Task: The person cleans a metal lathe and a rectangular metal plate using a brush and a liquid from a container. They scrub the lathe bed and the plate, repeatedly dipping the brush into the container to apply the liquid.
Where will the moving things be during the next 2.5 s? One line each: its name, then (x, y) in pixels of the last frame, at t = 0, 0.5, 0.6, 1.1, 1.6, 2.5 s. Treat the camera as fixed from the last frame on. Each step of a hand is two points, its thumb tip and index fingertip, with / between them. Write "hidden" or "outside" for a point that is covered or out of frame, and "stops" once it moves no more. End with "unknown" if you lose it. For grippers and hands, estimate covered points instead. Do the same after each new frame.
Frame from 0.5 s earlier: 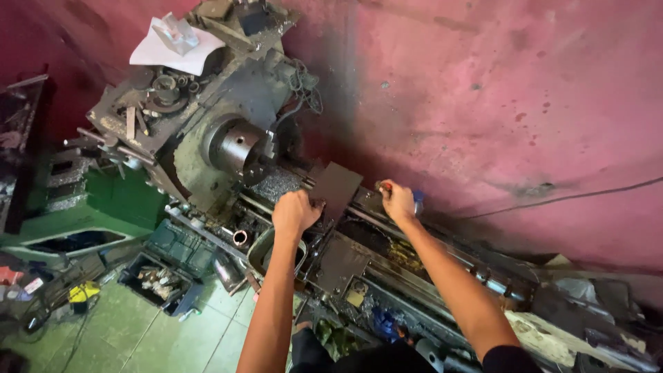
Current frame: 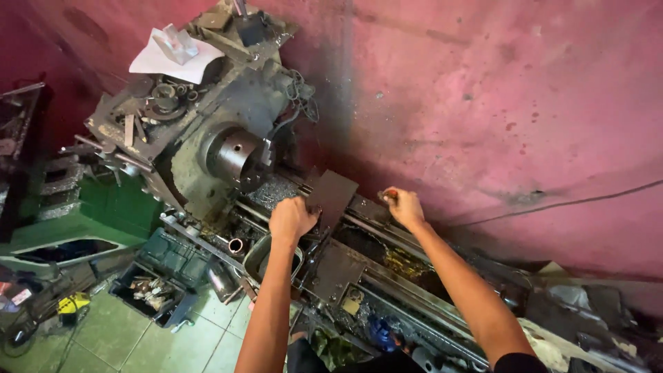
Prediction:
small brush with orange-red handle: (387, 198) (392, 206) (390, 212) (388, 211) (387, 210) (379, 207)
right hand: (388, 198)/(384, 194) (392, 206)/(388, 201) (391, 211)/(385, 206) (384, 215)/(384, 211) (384, 211)/(387, 209) (374, 208)/(376, 205)

